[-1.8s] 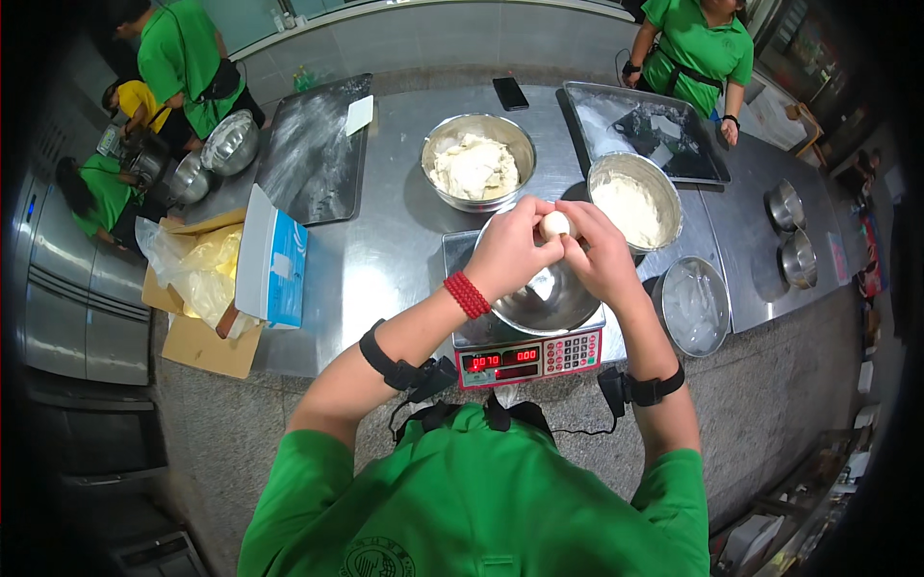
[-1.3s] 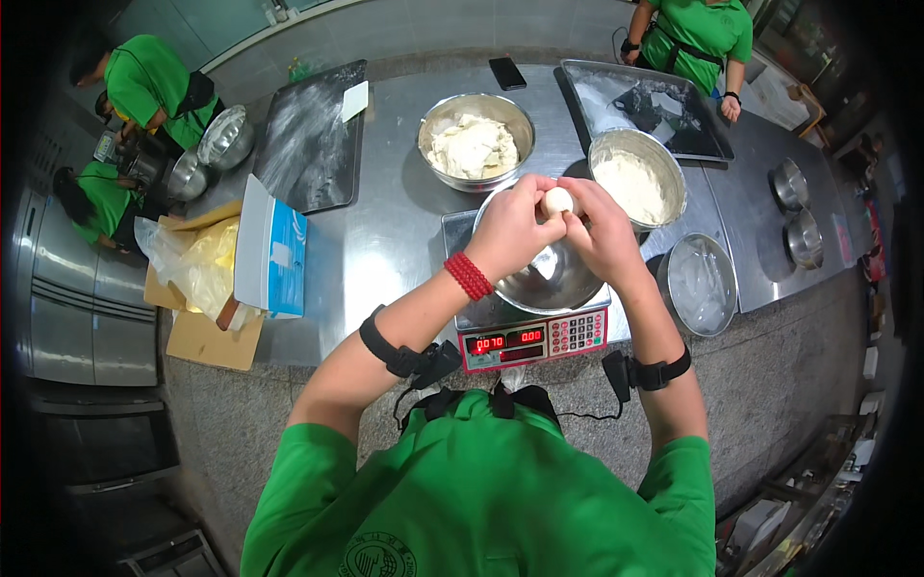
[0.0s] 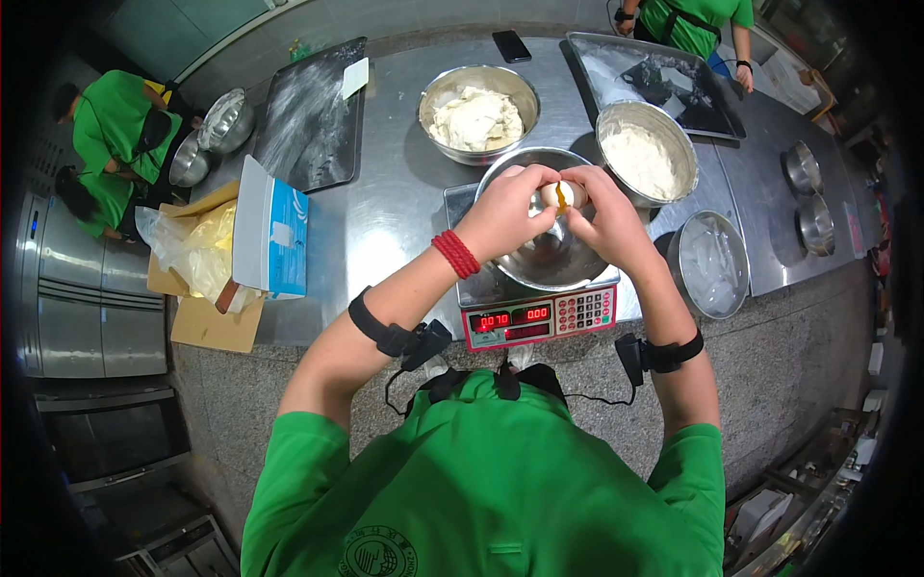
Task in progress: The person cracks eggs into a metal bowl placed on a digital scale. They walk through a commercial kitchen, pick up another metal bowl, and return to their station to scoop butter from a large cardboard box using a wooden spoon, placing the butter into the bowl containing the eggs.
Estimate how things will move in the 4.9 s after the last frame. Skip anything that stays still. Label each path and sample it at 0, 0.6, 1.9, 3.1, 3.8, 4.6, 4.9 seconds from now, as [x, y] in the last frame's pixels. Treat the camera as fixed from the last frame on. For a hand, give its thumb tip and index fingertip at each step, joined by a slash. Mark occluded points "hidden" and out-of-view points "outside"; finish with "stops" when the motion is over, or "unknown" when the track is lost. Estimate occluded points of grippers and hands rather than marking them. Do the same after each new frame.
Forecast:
white egg and its shell: [559, 195] [552, 205] [552, 209] [556, 210] [572, 204] [583, 203] [582, 207]
left hand: [554, 213]/[555, 180] [547, 218]/[550, 188] [544, 222]/[547, 195] [545, 223]/[549, 197] [533, 219]/[544, 196] [542, 219]/[549, 192] [544, 227]/[545, 201]
right hand: [571, 213]/[567, 177] [565, 221]/[560, 186] [564, 225]/[560, 192] [569, 225]/[564, 194] [582, 221]/[570, 189] [583, 218]/[589, 184] [578, 221]/[589, 192]

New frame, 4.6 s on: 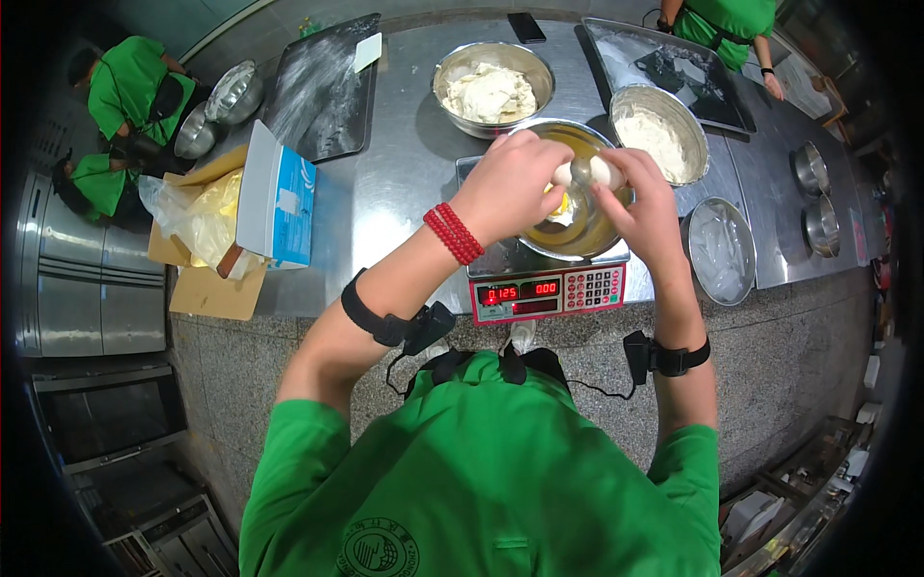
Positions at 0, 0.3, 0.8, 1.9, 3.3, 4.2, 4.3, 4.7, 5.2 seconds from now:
white egg and its shell: [601, 172] [600, 176] [609, 170] [550, 186] [341, 280] [335, 266] stops
beige egg and its shell: hidden hidden hidden hidden [448, 224] [417, 275] [413, 281] [400, 302] [434, 338]
left hand: [559, 187]/[566, 161] [559, 195]/[562, 169] [572, 183]/[568, 149] [531, 186]/[529, 151] [337, 329]/[333, 319] [335, 316]/[329, 303] [333, 319]/[327, 306] [329, 322]/[325, 312] [361, 319]/[361, 309]
right hand: [599, 188]/[606, 156] [594, 191]/[606, 163] [608, 186]/[622, 151] [553, 217]/[566, 181] [362, 288]/[365, 265] [452, 240]/[463, 217] [451, 240]/[459, 220] [415, 302]/[423, 287] [438, 337]/[452, 332]

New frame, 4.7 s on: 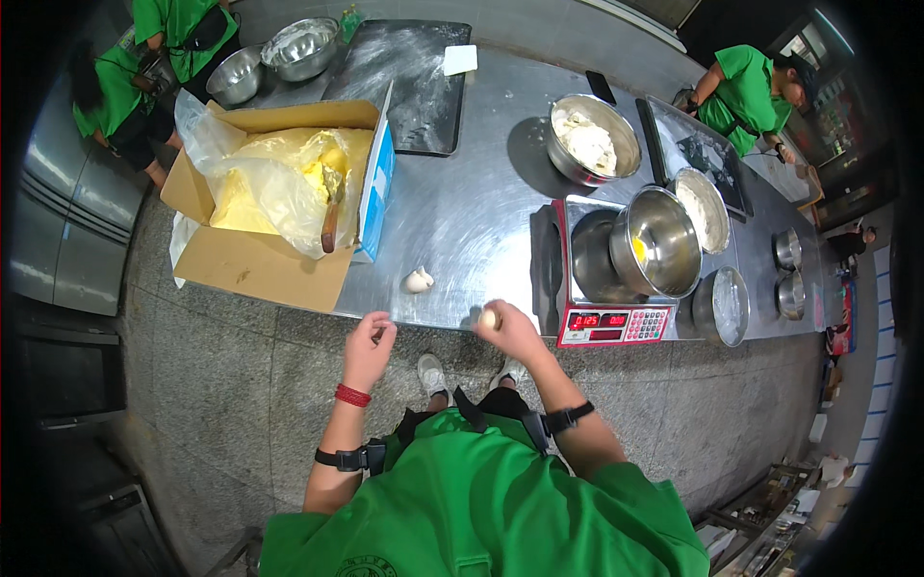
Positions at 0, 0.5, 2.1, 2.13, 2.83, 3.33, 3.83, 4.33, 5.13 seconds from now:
beige egg and its shell: [489, 317] [516, 356] [536, 321] [533, 318] [529, 324] [658, 290] [705, 243] [708, 226] [702, 228]
left hand: [392, 328]/[385, 316] [433, 330]/[430, 319] [476, 328]/[474, 313] [485, 326]/[484, 310] [484, 333]/[482, 311] [638, 299]/[646, 271] [686, 255]/[689, 223] [691, 241]/[695, 212] [685, 239]/[689, 219]
right hand: [488, 320]/[495, 306] [507, 356]/[514, 353] [545, 304]/[517, 319] [544, 303]/[517, 317] [545, 306]/[510, 323] [663, 273]/[629, 296] [685, 258]/[683, 233] [693, 240]/[699, 212] [684, 238]/[687, 215]

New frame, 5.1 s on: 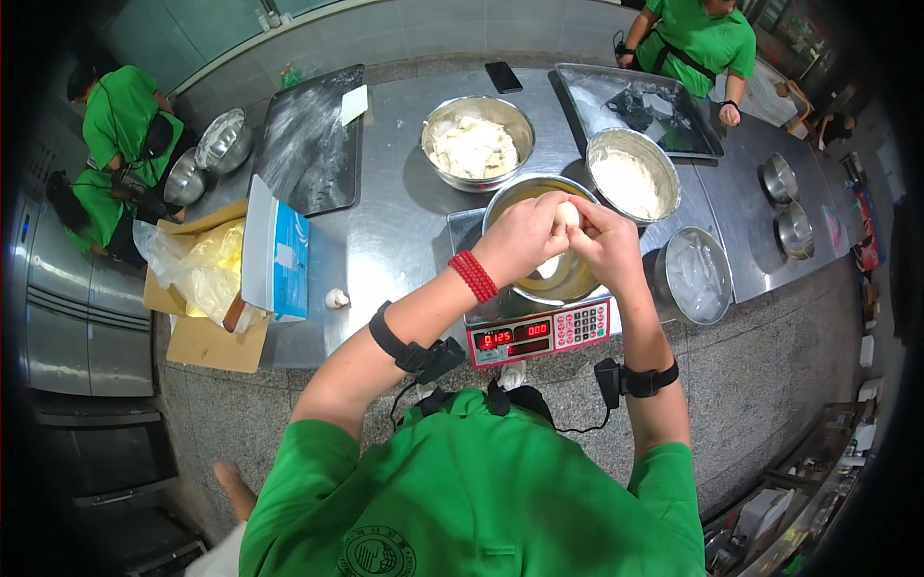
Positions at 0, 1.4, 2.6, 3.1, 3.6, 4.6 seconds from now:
beige egg and its shell: [566, 215] [559, 228] [561, 226] [575, 209] [579, 215] [588, 218]
left hand: [567, 229]/[568, 202] [553, 243]/[564, 214] [554, 241]/[566, 211] [576, 220]/[578, 194] [573, 221]/[582, 199] [561, 201]/[566, 188]
right hand: [569, 228]/[570, 197] [570, 245]/[568, 213] [570, 243]/[567, 210] [581, 222]/[575, 197] [586, 229]/[582, 202] [598, 236]/[592, 200]

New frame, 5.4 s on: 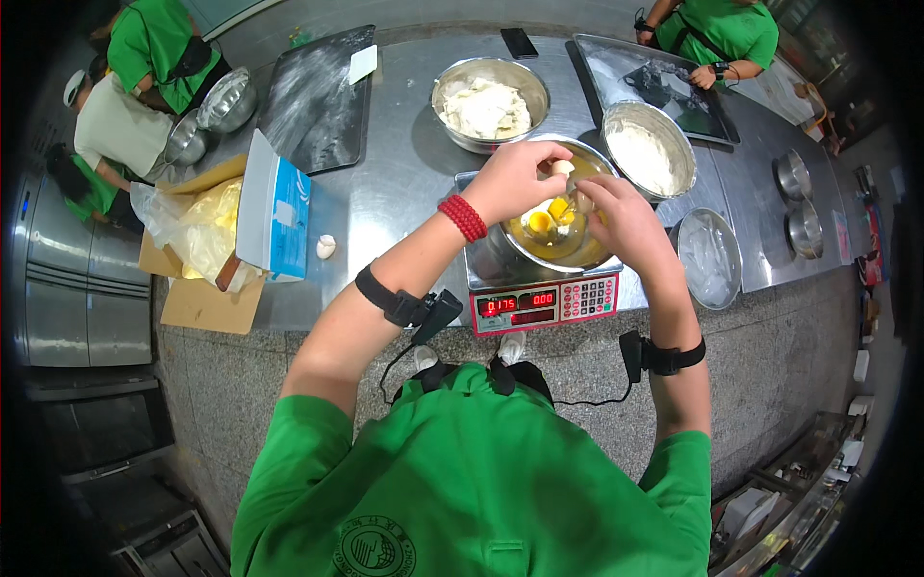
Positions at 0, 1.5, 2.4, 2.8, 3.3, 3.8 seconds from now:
white egg and its shell: [326, 247] [326, 247] [326, 247] [326, 247] [326, 247] [345, 242]
beige egg and its shell: [580, 198] [653, 151] [612, 173] [568, 179] [490, 230] [438, 294]
left hand: [564, 178]/[567, 159] [549, 163]/[550, 148] [557, 168]/[560, 144] [569, 195]/[570, 159] [354, 261]/[344, 247] [350, 250]/[342, 231]
right hand: [599, 213]/[584, 182] [669, 164]/[662, 142] [611, 194]/[624, 159] [565, 204]/[579, 170] [490, 253]/[499, 214] [439, 313]/[448, 281]

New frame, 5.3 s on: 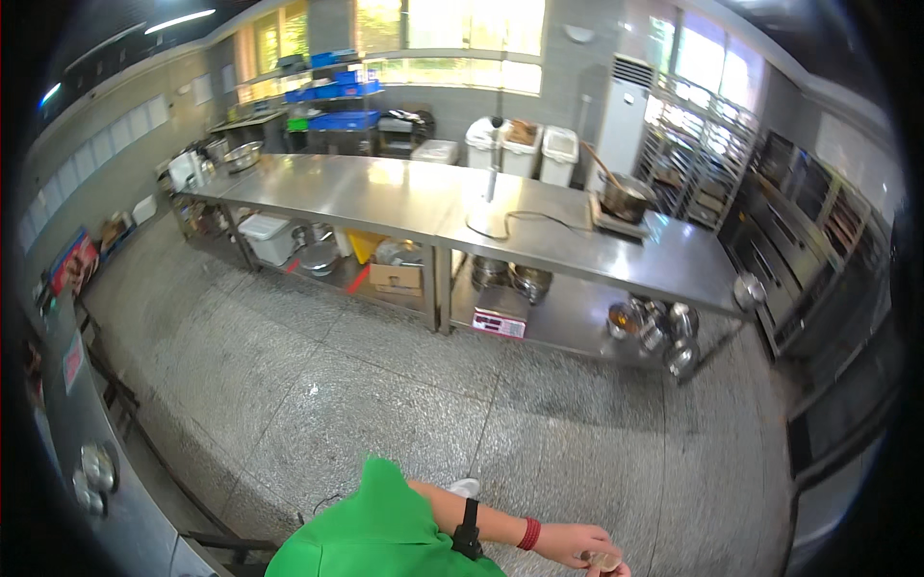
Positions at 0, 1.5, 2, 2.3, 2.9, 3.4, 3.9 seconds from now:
white egg and its shell: [589, 555] [514, 300] [523, 276] [513, 266] [451, 303] [391, 352] [346, 426]
beige egg and its shell: [605, 563] [517, 303] [527, 272] [517, 260] [451, 298] [387, 341] [337, 422]
left hand: [589, 567]/[614, 557] [522, 301]/[516, 294] [531, 280]/[523, 274] [520, 269]/[509, 262] [460, 305]/[444, 293] [403, 352]/[380, 343] [355, 416]/[329, 427]
right hand: [599, 561]/[614, 562] [520, 310]/[521, 309] [534, 272]/[531, 268] [524, 256]/[518, 255] [458, 297]/[452, 295] [415, 311]/[397, 311] [408, 353]/[413, 352]

